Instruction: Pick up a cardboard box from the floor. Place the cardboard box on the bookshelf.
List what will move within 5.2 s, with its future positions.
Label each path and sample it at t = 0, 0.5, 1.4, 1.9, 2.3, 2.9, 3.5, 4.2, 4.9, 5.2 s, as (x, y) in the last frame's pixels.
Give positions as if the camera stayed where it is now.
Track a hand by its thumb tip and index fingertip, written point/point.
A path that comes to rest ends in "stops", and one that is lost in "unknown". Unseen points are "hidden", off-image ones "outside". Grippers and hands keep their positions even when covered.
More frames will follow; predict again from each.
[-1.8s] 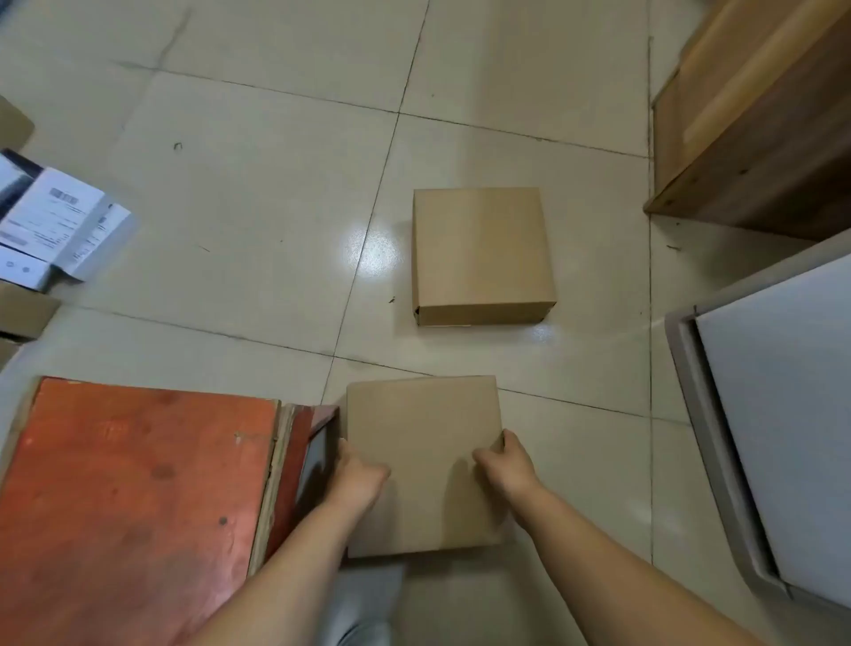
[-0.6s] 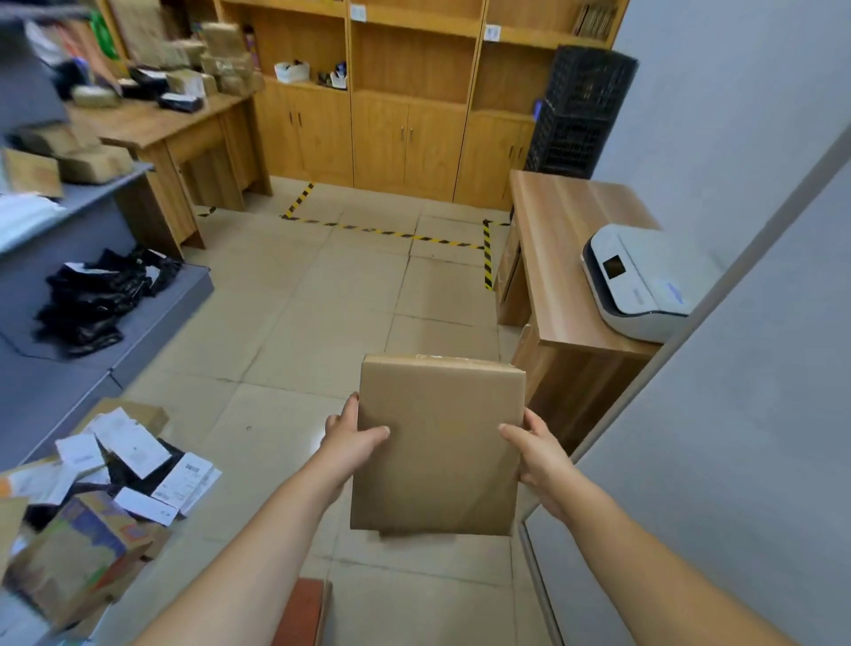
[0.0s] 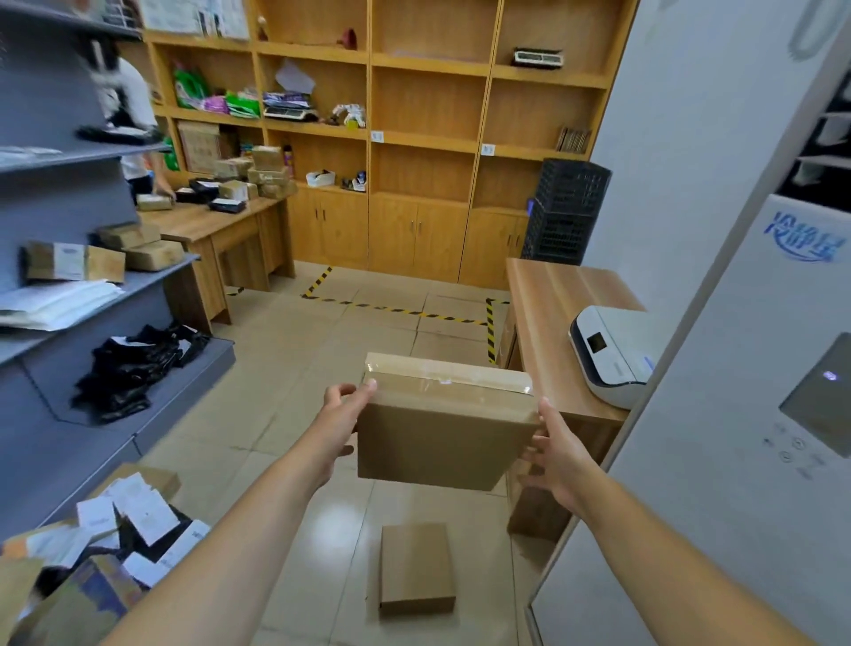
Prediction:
flat brown cardboard box labeled 菏泽: (443, 424) (453, 405) (453, 343) (487, 463) (529, 464) (489, 404) (432, 317) (459, 268) (403, 228) (390, 215)
left hand: (370, 378)/(361, 385) (377, 383)/(375, 351) (372, 403)/(329, 332) (421, 392)/(413, 303) (419, 447)/(437, 370) (382, 411)/(387, 345) (354, 353)/(343, 324) (425, 303)/(409, 282) (378, 254)/(368, 240) (366, 238)/(360, 224)
right hand: (539, 401)/(523, 417) (556, 382)/(540, 399) (537, 386)/(550, 364) (532, 347)/(556, 294) (523, 336)/(538, 249) (564, 278)/(608, 233) (458, 368)/(511, 319) (481, 299)/(506, 274) (419, 246)/(435, 226) (402, 230)/(421, 213)

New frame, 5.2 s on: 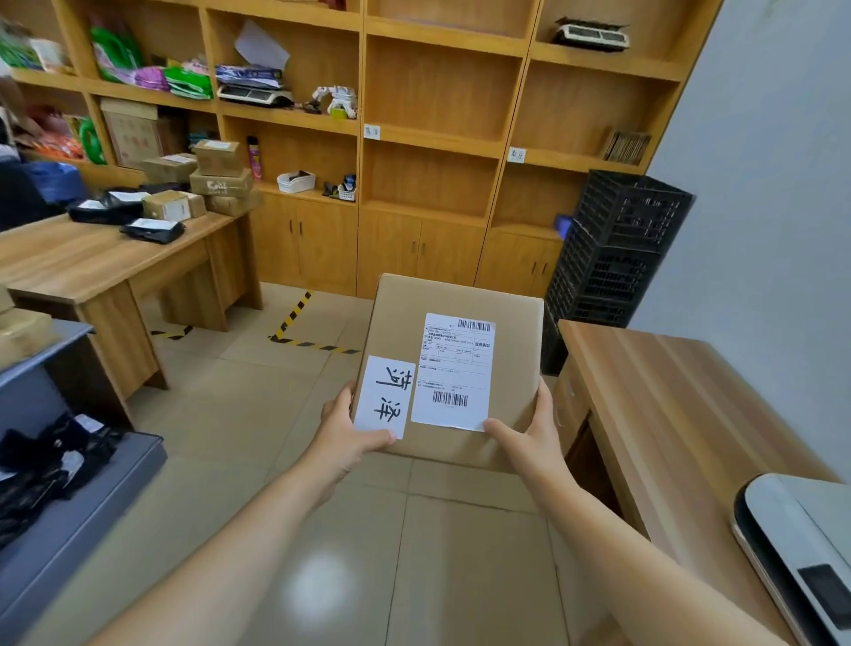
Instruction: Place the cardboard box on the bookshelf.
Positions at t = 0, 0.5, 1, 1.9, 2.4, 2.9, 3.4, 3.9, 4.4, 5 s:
flat brown cardboard box labeled 菏泽: (449, 372) (437, 313) (433, 250) (408, 204) (406, 186) (387, 176) (380, 162) (385, 137) (383, 131) (388, 130)
left hand: (394, 440)/(374, 383) (401, 336)/(384, 305) (416, 250)/(389, 219) (383, 189)/(373, 171) (392, 176)/(383, 159) (375, 163)/(365, 146) (362, 148)/(355, 131) (368, 130)/(361, 114) (371, 123)/(370, 112) (369, 121)/(374, 109)
right hand: (485, 421)/(525, 368) (461, 327)/(492, 295) (458, 241)/(482, 220) (414, 187)/(424, 176) (417, 172)/(424, 161) (395, 164)/(403, 153) (378, 151)/(390, 139) (382, 137)/(393, 121) (387, 122)/(392, 115) (389, 113)/(391, 109)

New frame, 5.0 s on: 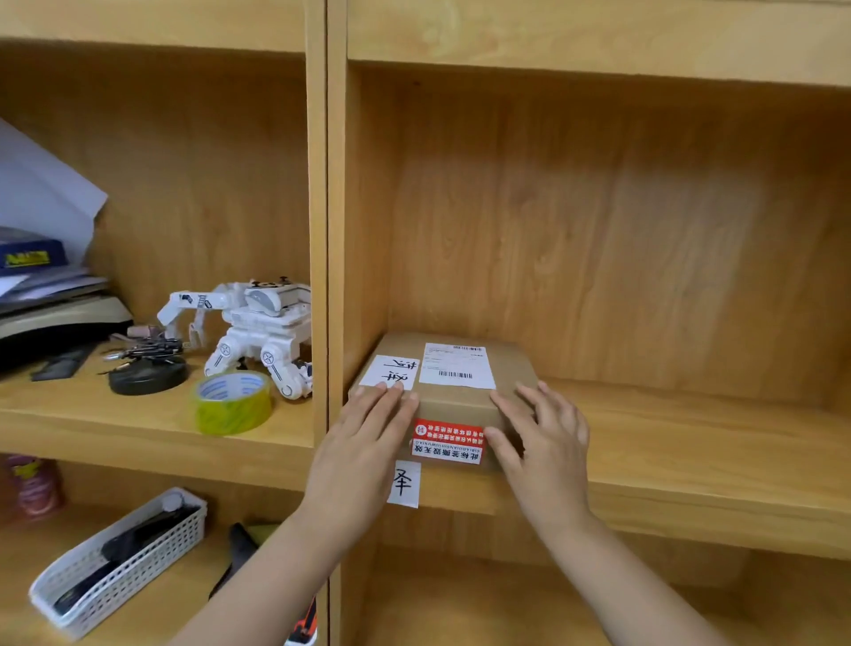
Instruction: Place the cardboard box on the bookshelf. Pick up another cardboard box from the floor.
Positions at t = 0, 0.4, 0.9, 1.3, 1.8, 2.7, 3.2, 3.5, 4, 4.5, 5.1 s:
left hand: (384, 458)/(407, 399) (398, 453)/(405, 385) (481, 446)/(497, 401) (704, 607)/(735, 565) outside unknown
right hand: (491, 425)/(495, 391) (474, 428)/(489, 369) (520, 456)/(552, 397) outside/(800, 607) unknown

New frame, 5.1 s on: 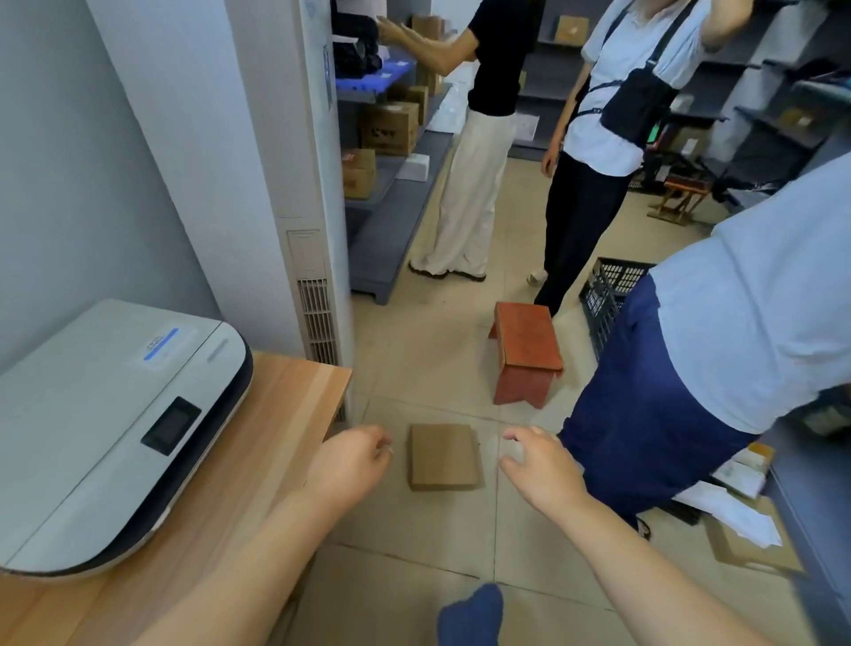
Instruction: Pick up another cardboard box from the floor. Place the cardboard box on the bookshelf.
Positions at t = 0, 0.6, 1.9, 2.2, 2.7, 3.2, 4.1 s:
brown cardboard box labeled 枣庄: (443, 457) (443, 457) (439, 457) (442, 453) (449, 389) (460, 296) (456, 237)
left hand: (388, 444)/(390, 436) (435, 338)/(433, 336) (415, 449)/(409, 445) (421, 443)/(418, 437) (425, 382)/(422, 372) (425, 281)/(412, 278) (414, 202)/(402, 209)
right hand: (506, 451)/(501, 428) (507, 346)/(503, 340) (459, 448)/(463, 443) (460, 444)/(463, 439) (475, 374)/(474, 370) (497, 251)/(507, 265) (524, 201)/(515, 227)

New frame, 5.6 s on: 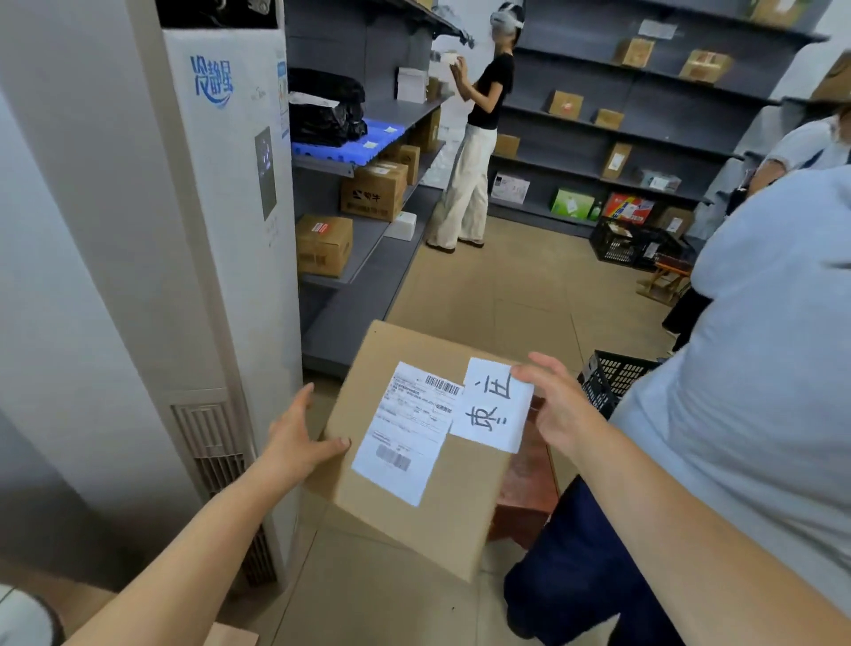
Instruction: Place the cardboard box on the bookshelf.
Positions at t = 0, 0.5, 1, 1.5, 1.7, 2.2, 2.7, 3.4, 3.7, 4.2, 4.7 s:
brown cardboard box labeled 枣庄: (419, 444) (403, 417) (380, 402) (354, 413) (264, 495) hidden hidden hidden hidden hidden hidden
left hand: (350, 441)/(310, 385) (320, 450)/(314, 399) (304, 456)/(275, 399) (317, 515)/(240, 488) outside unknown
right hand: (506, 375)/(518, 355) (490, 331)/(502, 310) (445, 302)/(449, 300) (410, 353)/(402, 328) (352, 426)/(336, 361) unknown

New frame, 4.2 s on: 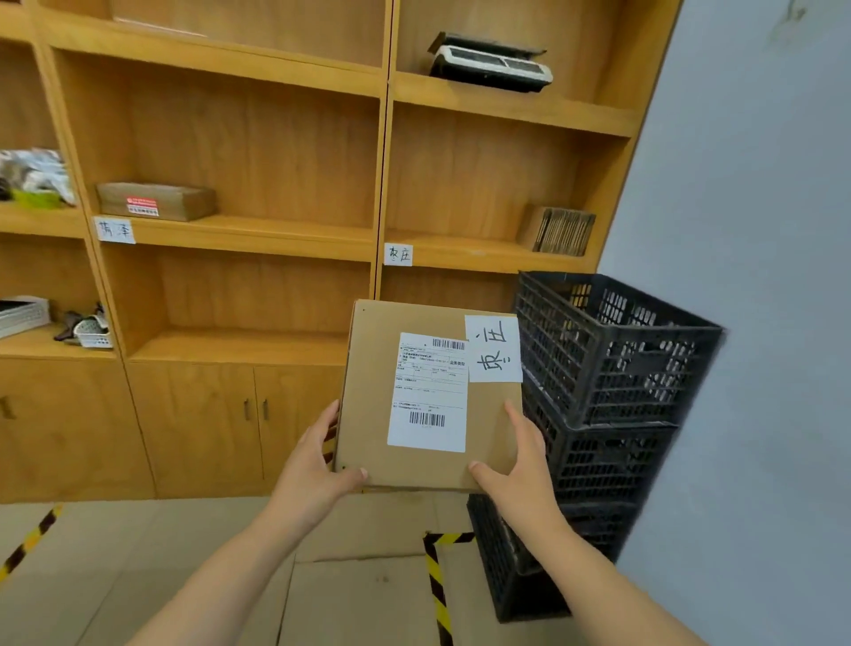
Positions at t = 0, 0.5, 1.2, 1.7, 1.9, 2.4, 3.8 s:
brown cardboard box labeled 枣庄: (428, 396) (401, 320) (438, 265) (428, 239) (422, 231) (419, 220) (418, 216)
left hand: (372, 471)/(340, 397) (360, 366)/(344, 317) (412, 299)/(411, 268) (406, 268)/(405, 242) (401, 254)/(403, 233) (396, 239)/(403, 226) (390, 245)/(399, 220)
right hand: (470, 464)/(504, 399) (416, 372)/(444, 324) (448, 304)/(464, 271) (438, 269)/(447, 250) (434, 254)/(441, 241) (433, 230)/(438, 227) (430, 232)/(435, 214)

